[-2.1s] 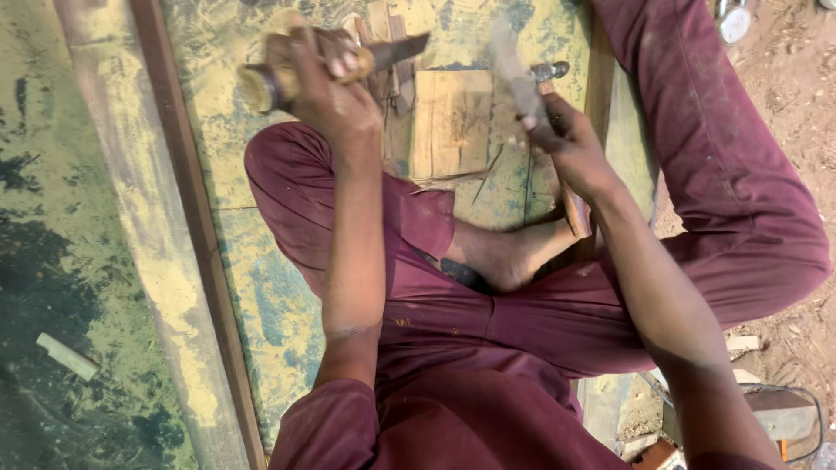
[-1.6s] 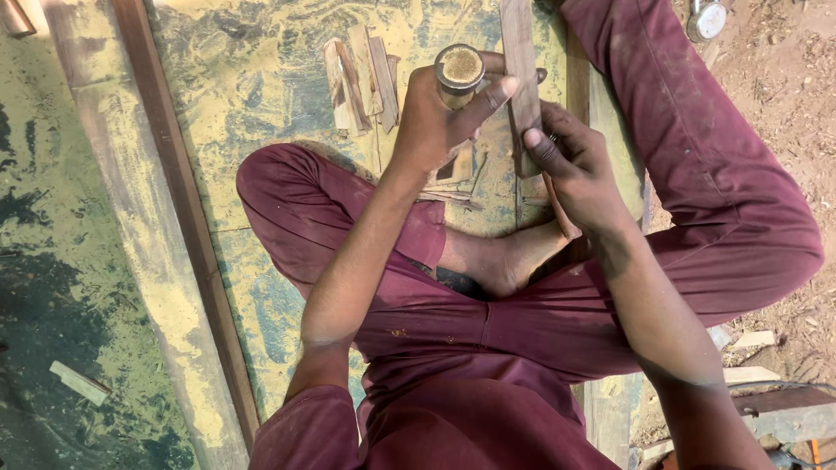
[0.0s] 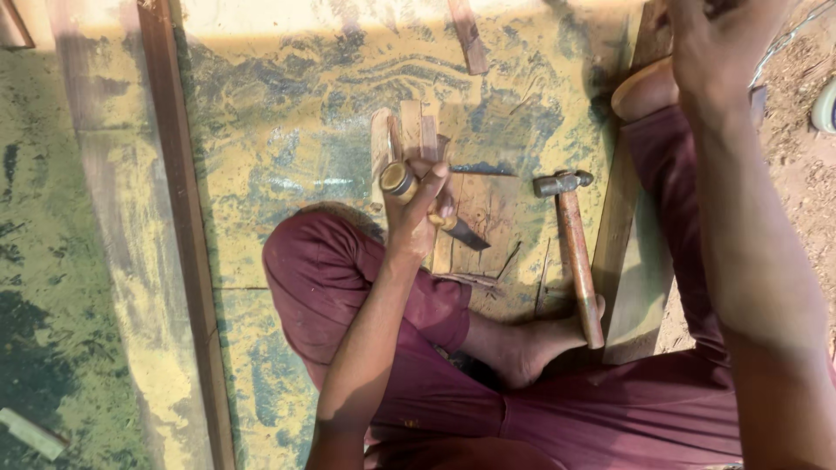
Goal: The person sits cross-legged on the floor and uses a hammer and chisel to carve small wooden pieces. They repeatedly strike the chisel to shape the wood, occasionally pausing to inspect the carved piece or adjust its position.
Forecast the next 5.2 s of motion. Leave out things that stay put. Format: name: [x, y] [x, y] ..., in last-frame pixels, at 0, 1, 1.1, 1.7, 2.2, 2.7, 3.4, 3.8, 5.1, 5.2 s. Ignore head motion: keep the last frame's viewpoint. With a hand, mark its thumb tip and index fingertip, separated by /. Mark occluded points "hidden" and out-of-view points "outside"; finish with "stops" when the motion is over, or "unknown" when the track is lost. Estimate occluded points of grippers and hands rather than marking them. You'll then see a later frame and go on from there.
wood-handled chisel: [434, 209] [442, 223] [447, 223] [460, 179] [454, 192] [458, 199] [464, 193] [446, 212] [356, 189] [349, 190]
gray-brown wood strip: hidden [415, 154] [397, 183] [293, 214] [297, 215] [452, 47] [448, 49] [448, 49] hidden hidden
reddish-brown wood strip: hidden hidden outside outside outside outside outside [537, 73] hidden hidden
pale flat wood strip: [411, 133] [411, 133] [411, 133] [411, 133] [411, 133] [411, 133] [411, 133] [411, 133] [477, 197] [469, 226]
left hand: [444, 171]/[440, 171] [464, 185]/[458, 173] [462, 184]/[457, 172] [465, 168]/[452, 156] [476, 177]/[463, 164] [476, 170]/[466, 159] [482, 170]/[473, 161] [468, 183]/[460, 181] [328, 154]/[336, 150] [320, 154]/[327, 149]
right hand: [669, 18]/[663, 15] [463, 146]/[450, 142] [435, 172]/[430, 165] [306, 216]/[295, 196] [318, 213]/[312, 201] outside outside [536, 55]/[547, 29] [481, 210]/[477, 199] [476, 239]/[468, 226]

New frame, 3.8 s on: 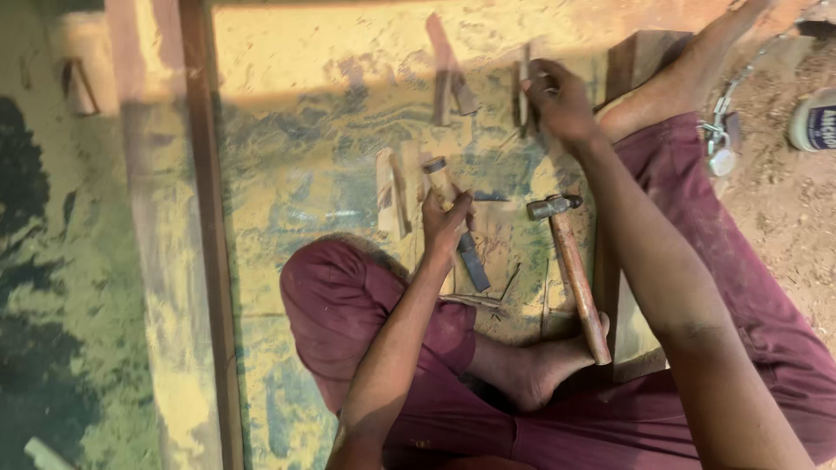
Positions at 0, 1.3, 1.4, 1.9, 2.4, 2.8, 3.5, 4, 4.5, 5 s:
wood-handled chisel: [455, 222] [373, 201] [367, 202] [370, 200] [376, 199] [384, 198] [378, 198] [378, 198] [455, 191] [514, 199]
pale flat wood strip: [410, 180] [482, 207] [476, 235] [476, 205] [471, 230] [474, 234] [478, 230] [475, 228] [468, 221] [454, 219]
left hand: [474, 194]/[467, 193] [349, 169]/[356, 167] [343, 170]/[348, 166] [346, 165]/[352, 167] [355, 165]/[362, 167] [372, 167]/[381, 172] [352, 171]/[365, 183] [355, 170]/[365, 181] [451, 162]/[452, 173] [524, 192]/[517, 198]
right hand: [530, 83]/[538, 64] [488, 222]/[484, 212] [485, 249]/[477, 237] [477, 223]/[485, 206] [499, 248]/[497, 221] [497, 252]/[494, 214] [498, 251]/[505, 241] [500, 248]/[504, 218] [497, 233]/[493, 218] [504, 222]/[504, 214]

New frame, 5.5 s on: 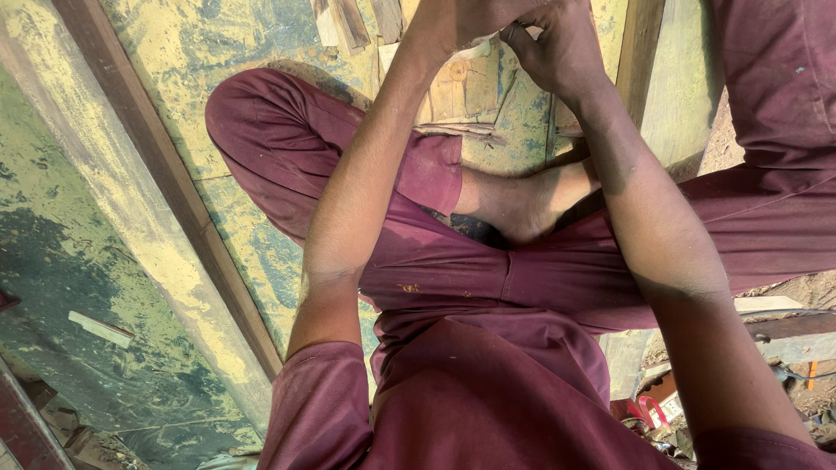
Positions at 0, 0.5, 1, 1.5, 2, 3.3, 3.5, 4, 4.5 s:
wood-handled chisel: outside [531, 5] [575, 18] outside [608, 5] [555, 24] [548, 44] [422, 2] [405, 34]
ball-peen hammer: [598, 77] [622, 94] [641, 108] [747, 76] [768, 109] outside [679, 113] [598, 79] [562, 105]
pale flat wood strip: [425, 55] [409, 64] [409, 64] [409, 64] [409, 64] [409, 64] [409, 64] [409, 64] [481, 67]
left hand: outside/[520, 3] [575, 4]/[560, 15] [613, 24]/[593, 23] [612, 15]/outside [628, 53]/[630, 26] [578, 65]/[573, 45] [577, 78]/[573, 53] [471, 1]/[458, 8] [428, 26]/[402, 53]
right hand: [503, 30]/[500, 28] [582, 8]/outside [628, 20]/[635, 26] [730, 85]/[764, 21] [735, 133]/[793, 65] [791, 151]/[808, 137] [673, 99]/[722, 20] [572, 46]/[577, 32] [535, 73]/[536, 43]

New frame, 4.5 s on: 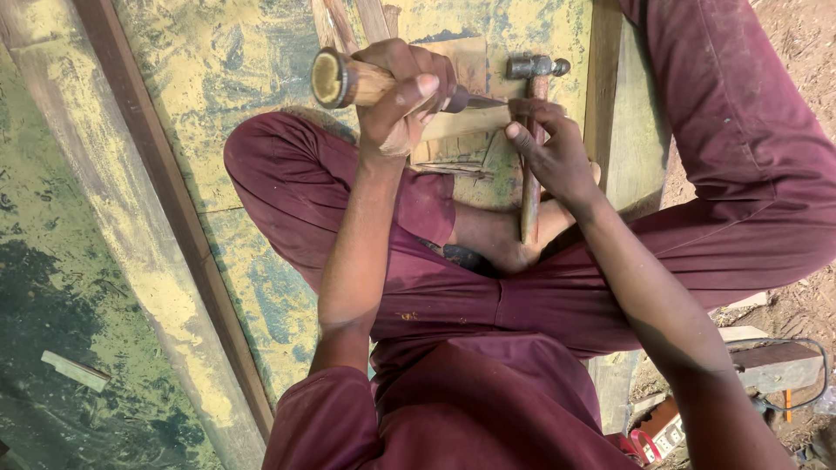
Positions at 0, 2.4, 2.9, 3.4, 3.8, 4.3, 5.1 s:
wood-handled chisel: [408, 91] [499, 72] [531, 59] [478, 59] [515, 68] [526, 65] [493, 92]
ball-peen hammer: [533, 150] [533, 150] [526, 144] [537, 131] [635, 136] [749, 214] [794, 236]
pale flat wood strip: [464, 123] [390, 124] stops
left hand: [425, 85]/[405, 105] [523, 77]/[518, 68] [562, 57]/[551, 66] [513, 72]/[514, 65] [545, 96]/[547, 53] [542, 94]/[542, 50] [524, 122]/[518, 102]
right hand: [507, 128]/[506, 108] [516, 78]/[531, 57] [519, 92]/[527, 94] [524, 85]/[527, 81] [617, 131]/[653, 70] [621, 145]/[643, 120] [694, 180]/[706, 169]

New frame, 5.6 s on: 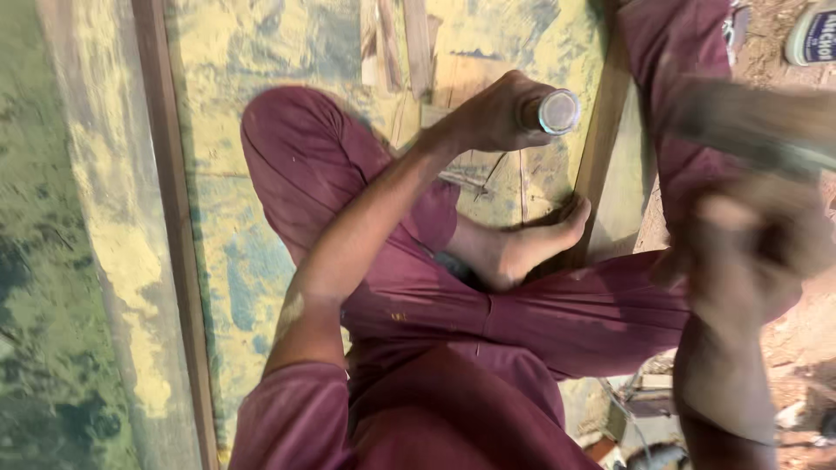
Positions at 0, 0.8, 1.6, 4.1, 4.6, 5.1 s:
wood-handled chisel: [536, 112] [442, 49] [381, 18] hidden hidden hidden
ball-peen hammer: [745, 183] [560, 176] [557, 158] [557, 158] [557, 158] [558, 192]
pale flat wood strip: [438, 116] [438, 116] [499, 98] hidden hidden hidden
left hand: [556, 142]/[566, 117] [475, 49]/[458, 60] outside/[361, 9] unknown
right hand: [668, 167]/[683, 147] [543, 137]/[550, 132] [498, 127]/[502, 113] [496, 134]/[499, 136] [489, 130]/[495, 129] [541, 138]/[553, 127]

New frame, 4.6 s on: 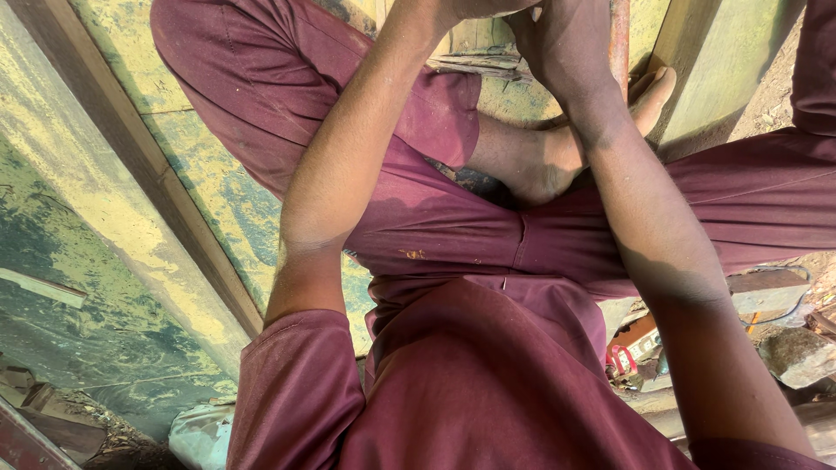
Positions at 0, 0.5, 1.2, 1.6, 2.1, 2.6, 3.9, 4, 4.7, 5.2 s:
wood-handled chisel: hidden hidden outside outside [564, 25] outside outside outside outside outside
ball-peen hammer: [619, 46] [613, 103] [698, 61] [829, 109] [685, 151] [613, 66] [669, 105] stops
pale flat wood strip: hidden hidden hidden hidden hidden [489, 15] outside outside outside outside
right hand: [514, 4]/[523, 2] [594, 8]/outside [696, 30]/[692, 42] [750, 130]/[783, 119] [679, 149]/[732, 89] outside outside outside [519, 38]/[516, 7] [516, 43]/[504, 6]

